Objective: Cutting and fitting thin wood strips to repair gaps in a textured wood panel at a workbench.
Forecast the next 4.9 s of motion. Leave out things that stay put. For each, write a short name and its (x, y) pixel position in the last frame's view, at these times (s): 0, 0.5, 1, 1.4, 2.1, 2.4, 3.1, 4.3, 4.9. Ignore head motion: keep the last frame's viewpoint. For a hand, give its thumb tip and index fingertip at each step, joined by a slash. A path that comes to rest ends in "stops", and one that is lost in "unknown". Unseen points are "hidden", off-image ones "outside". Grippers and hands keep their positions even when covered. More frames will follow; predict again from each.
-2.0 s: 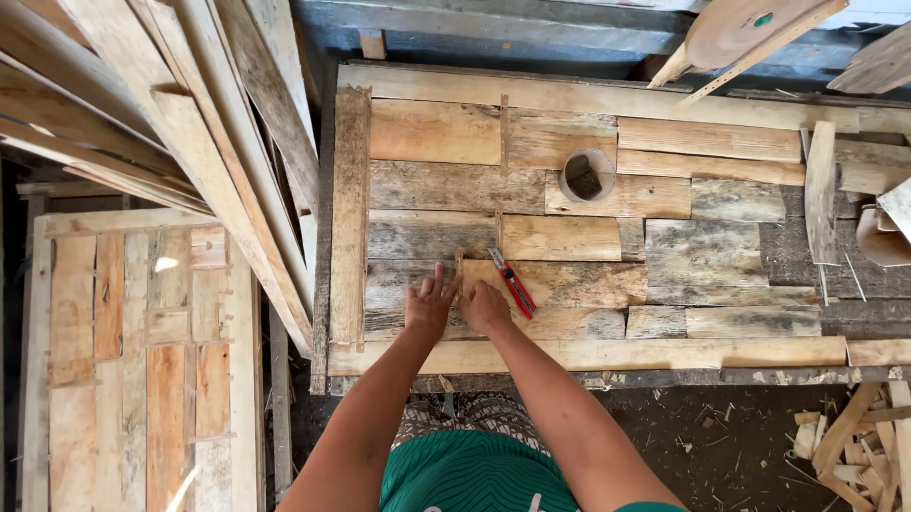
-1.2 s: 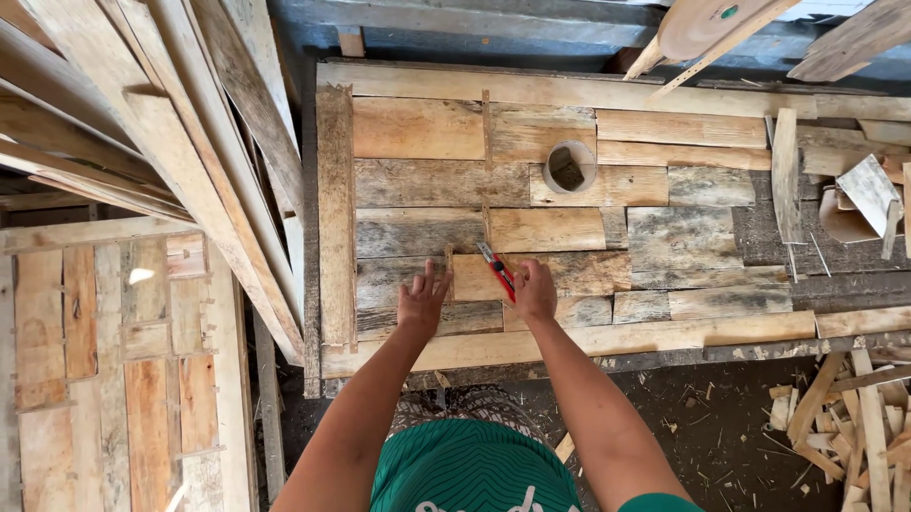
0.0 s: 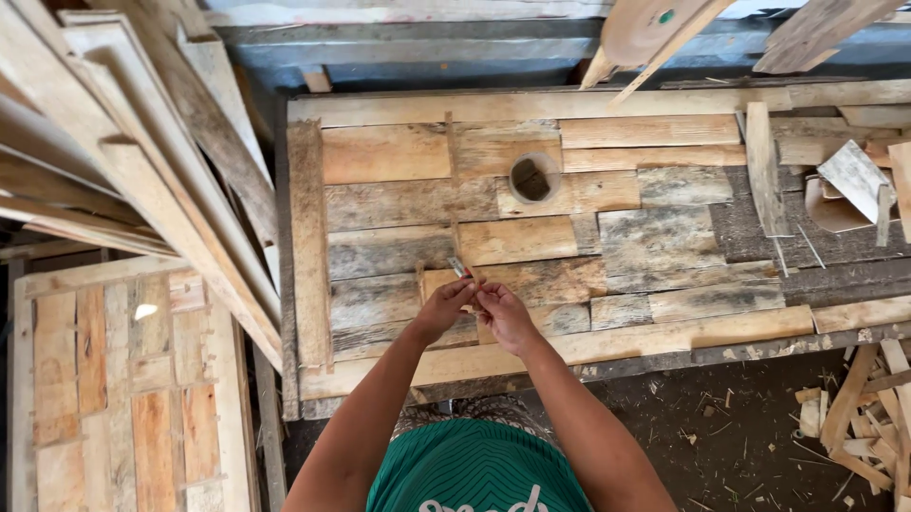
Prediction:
brown paper tape strip: (471, 289) (509, 246) (532, 208) (542, 178) (534, 186) (527, 193) (501, 232) (423, 345) (415, 349)
left hand: (473, 286)/(484, 283) (507, 249)/(507, 255) (534, 207)/(527, 213) (533, 187)/(528, 205) (532, 185)/(517, 203) (526, 195)/(526, 209) (491, 237)/(503, 244) (402, 339)/(397, 337) (403, 327)/(397, 328)
right hand: (482, 292)/(482, 291) (519, 246)/(519, 244) (539, 203)/(539, 205) (541, 176)/(552, 168) (526, 186)/(559, 177) (531, 182)/(559, 177) (510, 230)/(505, 232) (426, 347)/(431, 355) (415, 345)/(418, 357)

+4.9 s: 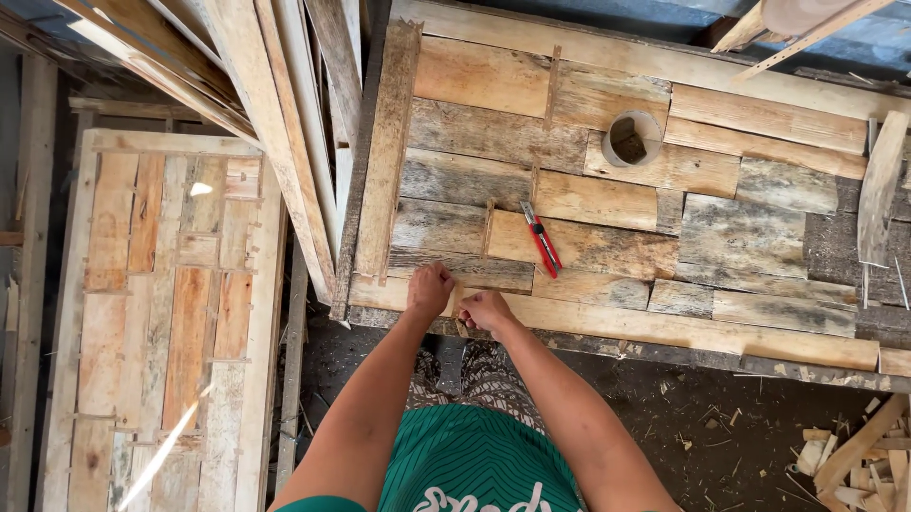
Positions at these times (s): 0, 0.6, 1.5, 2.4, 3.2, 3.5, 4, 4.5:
brown paper tape strip: (458, 303) (460, 308) (461, 312) (467, 305) (466, 313) (467, 316) (468, 319) (463, 298)
left hand: (452, 279)/(446, 279) (459, 283)/(446, 284) (453, 286)/(447, 281) (462, 311)/(462, 308) (467, 300)/(454, 296) (463, 304)/(457, 295) (465, 308)/(461, 297) (454, 299)/(446, 286)
right hand: (460, 300)/(459, 312) (460, 302)/(465, 314) (461, 285)/(477, 286) stops

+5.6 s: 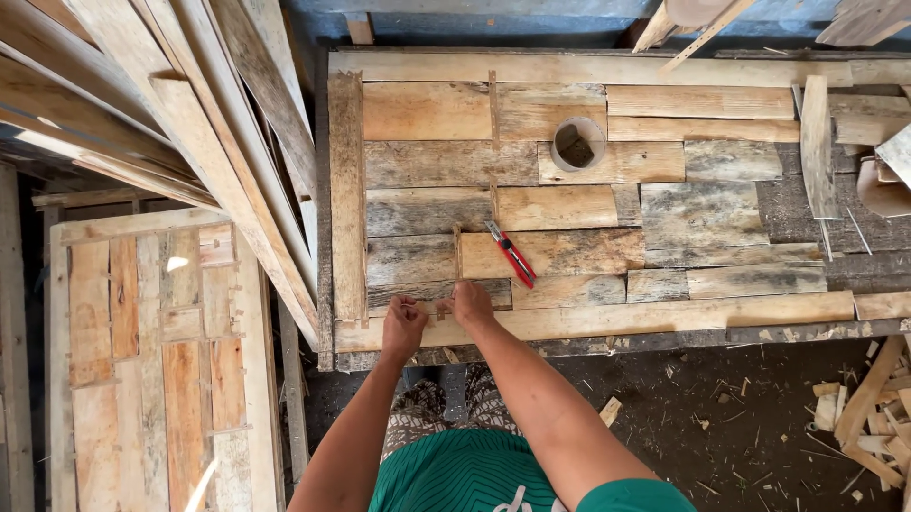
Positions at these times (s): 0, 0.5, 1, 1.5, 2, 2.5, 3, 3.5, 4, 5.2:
brown paper tape strip: (431, 309) (431, 310) (437, 309) (486, 286) (502, 262) (531, 223) (587, 172) (597, 156) (590, 171) (531, 153)
left hand: (424, 313)/(412, 305) (428, 314)/(421, 302) (433, 308)/(425, 305) (493, 293)/(480, 274) (500, 265)/(498, 268) (523, 231)/(521, 237) (575, 177)/(571, 179) (585, 160)/(580, 148) (583, 162)/(578, 149) (521, 161)/(518, 158)
right hand: (448, 292)/(456, 303) (434, 303)/(456, 299) (443, 300)/(457, 302) (494, 284)/(491, 288) (512, 250)/(510, 256) (540, 216)/(537, 220) (598, 169)/(596, 175) (608, 154)/(612, 156) (578, 173)/(598, 174) (557, 156)/(552, 159)

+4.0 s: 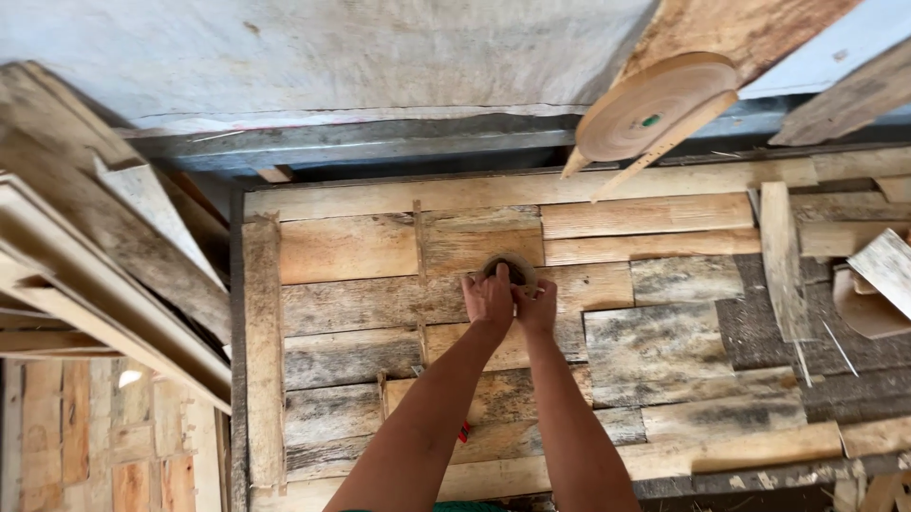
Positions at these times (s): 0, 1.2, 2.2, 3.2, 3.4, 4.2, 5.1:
brown paper tape strip: (520, 289) (440, 296) (400, 256) (376, 224) (375, 225) (374, 217) (373, 215)
left hand: (506, 289)/(500, 275) (428, 307)/(428, 299) (360, 253)/(348, 226) (364, 241)/(356, 212) (363, 241)/(357, 214) (361, 245)/(353, 214) (361, 244)/(359, 219)
right hand: (511, 286)/(536, 282) (470, 295)/(467, 294) (397, 254)/(402, 259) (374, 220)/(378, 223) (374, 220)/(380, 223) (373, 210)/(386, 208) (367, 210)/(386, 210)

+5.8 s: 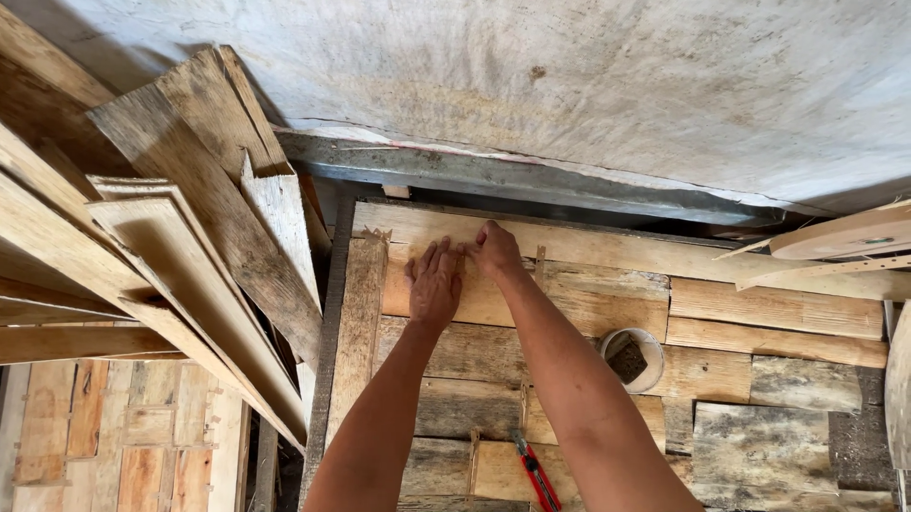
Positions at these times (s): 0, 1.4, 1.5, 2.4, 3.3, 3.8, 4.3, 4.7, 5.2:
brown paper tape strip: (465, 250) (464, 254) (463, 254) (466, 255) (473, 251) (474, 333) (559, 380) (600, 351) (610, 350)
left hand: (454, 275)/(454, 248) (464, 266)/(457, 267) (464, 266)/(460, 264) (455, 277)/(452, 275) (452, 281)/(450, 278) (467, 346)/(465, 339) (502, 401)/(488, 393) (501, 406)/(494, 400) (477, 378)/(475, 366)
right hand: (459, 249)/(482, 243) (456, 255)/(480, 242) (455, 256)/(479, 242) (462, 246)/(479, 240) (473, 241)/(481, 241) (481, 336)/(480, 337) (558, 382)/(560, 381) (604, 346)/(609, 347) (609, 346)/(620, 348)

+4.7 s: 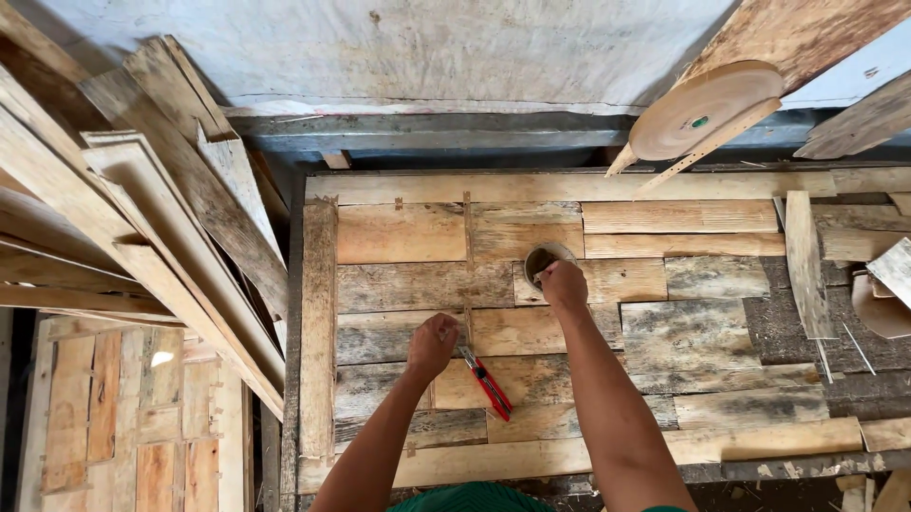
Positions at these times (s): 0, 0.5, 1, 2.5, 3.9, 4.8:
brown paper tape strip: (539, 276) (546, 272) (456, 262) (412, 264) (417, 259) (417, 269)
left hand: (457, 327)/(452, 325) (434, 307)/(432, 298) (405, 295)/(400, 265) (407, 295)/(405, 269) (407, 295)/(398, 270) (408, 295)/(398, 269)
right hand: (542, 270)/(547, 272) (545, 269)/(554, 269) (452, 263)/(462, 264) (411, 266)/(417, 257) (409, 263)/(431, 253) (407, 277)/(430, 256)

